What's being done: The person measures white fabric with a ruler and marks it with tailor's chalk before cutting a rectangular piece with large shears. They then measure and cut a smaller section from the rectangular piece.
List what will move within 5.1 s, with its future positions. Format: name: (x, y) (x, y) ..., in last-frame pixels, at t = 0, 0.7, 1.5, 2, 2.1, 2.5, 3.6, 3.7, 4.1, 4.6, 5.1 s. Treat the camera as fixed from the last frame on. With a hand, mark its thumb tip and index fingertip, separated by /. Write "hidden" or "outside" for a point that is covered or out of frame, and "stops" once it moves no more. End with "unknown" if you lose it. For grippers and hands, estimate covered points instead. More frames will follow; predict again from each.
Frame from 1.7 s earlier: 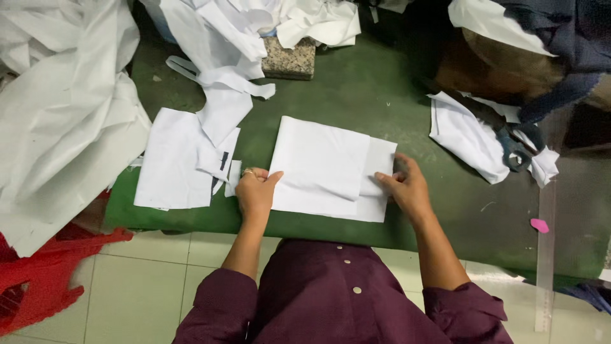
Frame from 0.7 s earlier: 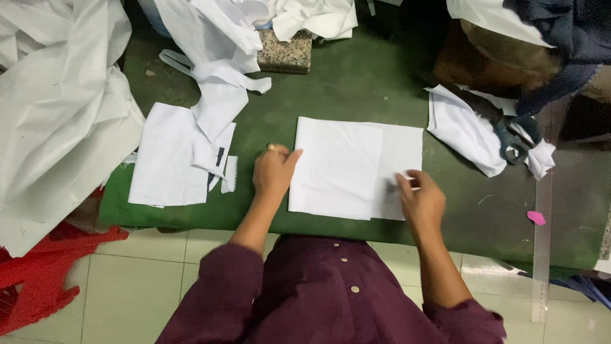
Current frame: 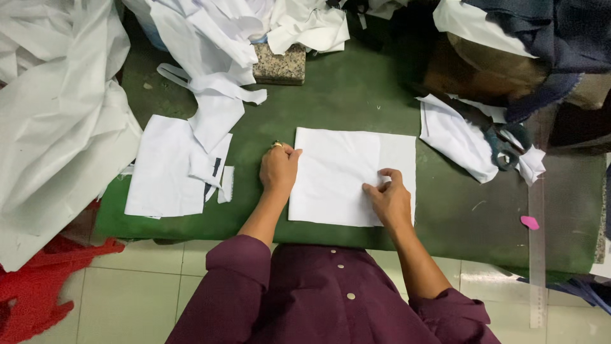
long clear ruler: (537, 216) (537, 216) (537, 216) (537, 216) (539, 220) (481, 209) (290, 174) (289, 173) (296, 171) stops
pink tailor's chalk: (529, 223) (529, 223) (529, 223) (555, 234) (562, 275) (533, 262) (436, 219) (435, 218) (373, 210) (363, 208) (361, 204)
left hand: (300, 152)/(293, 156) (311, 180)/(302, 156) (347, 189)/(340, 160) (345, 189)/(339, 160) (346, 189)/(339, 160) (347, 202)/(348, 200) (298, 170)/(281, 166) stops
right hand: (367, 185)/(384, 174) (367, 180)/(375, 170) (437, 185)/(442, 179) (544, 236)/(551, 240) (555, 274)/(560, 278) unknown

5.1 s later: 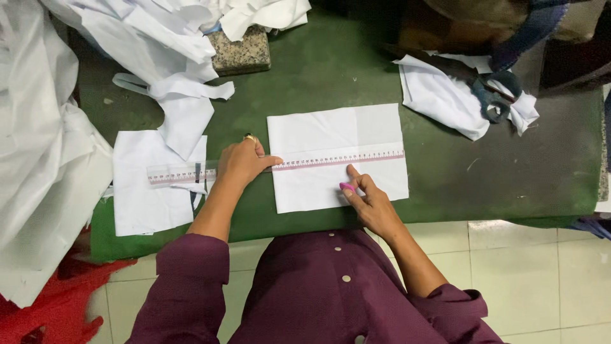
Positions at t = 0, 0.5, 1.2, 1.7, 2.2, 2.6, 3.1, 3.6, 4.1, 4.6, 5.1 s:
folded white fabric piece: (337, 158) (337, 158) (337, 158) (337, 158) (337, 158) (337, 158) (335, 158) (330, 149) (316, 145) (310, 142) (310, 142)
long clear ruler: (276, 164) (279, 163) (277, 163) (266, 160) (269, 121) (393, 101) (416, 110) stops
pink tailor's chalk: (347, 187) (346, 187) (348, 186) (377, 181) (378, 179) (463, 172) (465, 165) (467, 158) stops
large shears with teal handles: (473, 80) (473, 80) (473, 80) (473, 80) (473, 80) (473, 80) (473, 80) (473, 80) (473, 80) (473, 80) (466, 97)
left hand: (278, 160)/(259, 159) (277, 160)/(260, 160) (280, 160)/(262, 159) (271, 152)/(259, 153) (314, 160)/(308, 158) (283, 174)/(265, 174) (285, 177)/(275, 180) (270, 156)/(264, 154) (281, 96)/(277, 85) (371, 207)/(361, 181) (353, 207)/(351, 188)
right hand: (346, 191)/(350, 193) (348, 192)/(352, 192) (347, 191)/(352, 191) (377, 185)/(381, 185) (378, 186)/(384, 183) (457, 176)/(466, 176) (446, 154)/(454, 151) (381, 160)/(393, 154) (379, 199)/(381, 198) (503, 110)/(499, 85) (496, 132)/(495, 106)

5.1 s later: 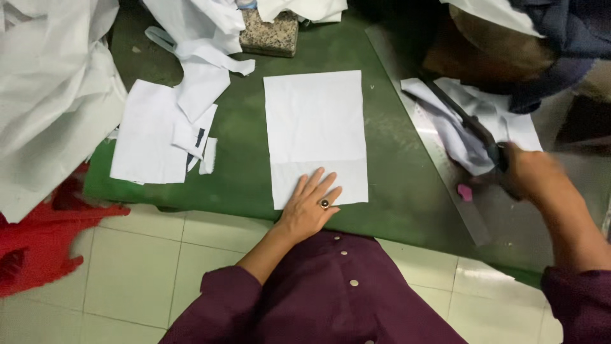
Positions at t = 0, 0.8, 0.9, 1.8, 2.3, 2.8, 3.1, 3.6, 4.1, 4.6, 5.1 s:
large shears with teal handles: (475, 129) (356, 274) (356, 271) (348, 265) (349, 250) (349, 236) (352, 228) (358, 211) (311, 295) (291, 272) (291, 264)
left hand: (337, 208)/(340, 190) (348, 203)/(353, 193) (349, 202)/(353, 194) (347, 200)/(349, 204) (347, 200)/(351, 202) (346, 199)/(349, 202) (346, 198)/(348, 203) (345, 202)/(346, 200) (266, 216)/(269, 216) (272, 202)/(276, 207) (271, 203)/(275, 207)
right hand: (498, 172)/(504, 147) (348, 314)/(346, 318) (346, 311)/(345, 313) (337, 310)/(338, 305) (336, 292)/(338, 291) (338, 276)/(341, 276) (343, 271)/(342, 266) (346, 253)/(345, 249) (319, 342)/(319, 321) (295, 312)/(294, 303) (301, 307)/(299, 304)

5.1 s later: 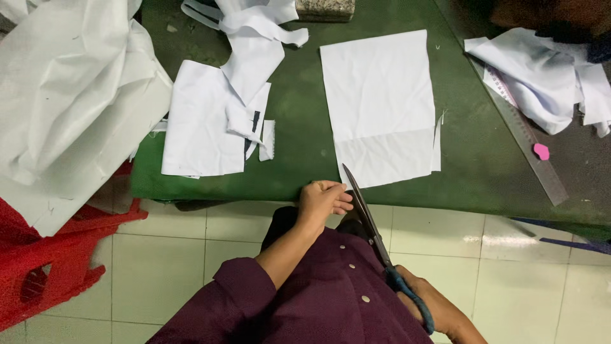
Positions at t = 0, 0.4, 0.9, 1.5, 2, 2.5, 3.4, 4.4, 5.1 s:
large shears with teal handles: (379, 246) (371, 226) (364, 208) (487, 235) (416, 256) (389, 247) (391, 253) (376, 225) (420, 252)
left hand: (344, 184)/(346, 189) (346, 186)/(348, 190) (339, 204)/(338, 208) (354, 181)/(352, 184) (350, 186)/(349, 189) (350, 182)/(352, 186) (348, 184)/(353, 186) (349, 186)/(354, 187) (323, 221)/(313, 226)
right hand: (393, 289)/(386, 286) (382, 273)/(381, 273) (375, 254)/(374, 241) (492, 280)/(487, 284) (427, 309)/(408, 280) (395, 287)/(385, 282) (407, 291)/(390, 274) (389, 269)/(385, 264) (426, 290)/(419, 280)

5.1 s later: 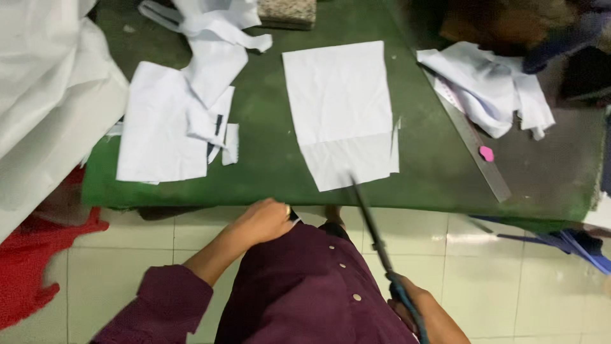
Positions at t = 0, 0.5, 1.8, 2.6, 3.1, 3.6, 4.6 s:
folded white fabric piece: (340, 114) (340, 114) (340, 114) (347, 118) (351, 116) (344, 114) (352, 143)
large shears with teal handles: (381, 250) (428, 255) (543, 175) (550, 145) stops
left hand: (290, 225)/(280, 230) (389, 191)/(377, 150) (346, 178)/(350, 174) (333, 68)/(327, 51) (322, 75)/(317, 65) (315, 68)/(310, 64) (301, 129)/(288, 134)
right hand: (389, 287)/(383, 278) (420, 296)/(412, 279) (538, 209)/(558, 199) (436, 170)/(440, 168) (391, 156)/(403, 153) (376, 165)/(389, 159) (478, 159)/(488, 156)

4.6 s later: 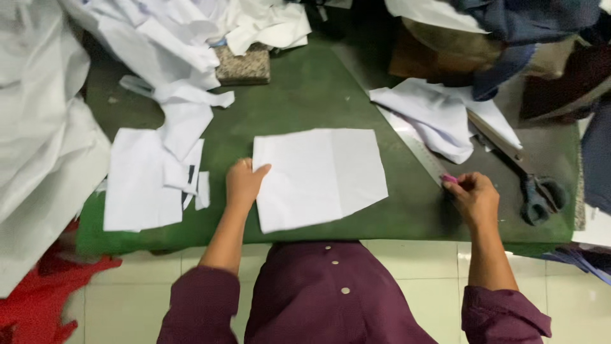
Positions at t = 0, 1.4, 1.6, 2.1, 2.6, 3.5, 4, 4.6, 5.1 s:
folded white fabric piece: (318, 177) (299, 169) stops
long clear ruler: (406, 134) (308, 205) stops
pink tailor's chalk: (449, 179) (321, 267) (342, 224) (308, 143) (307, 136) (323, 179) (321, 143) (306, 121) (312, 204)
left hand: (268, 168)/(258, 173) (304, 190)/(299, 151) stops
right hand: (446, 184)/(456, 180) (318, 269)/(320, 266) (334, 226)/(339, 223) (309, 146)/(313, 139) (306, 140)/(308, 134) (324, 183)/(326, 174) (325, 145)/(325, 139) (307, 125)/(308, 118) (311, 206)/(312, 201)

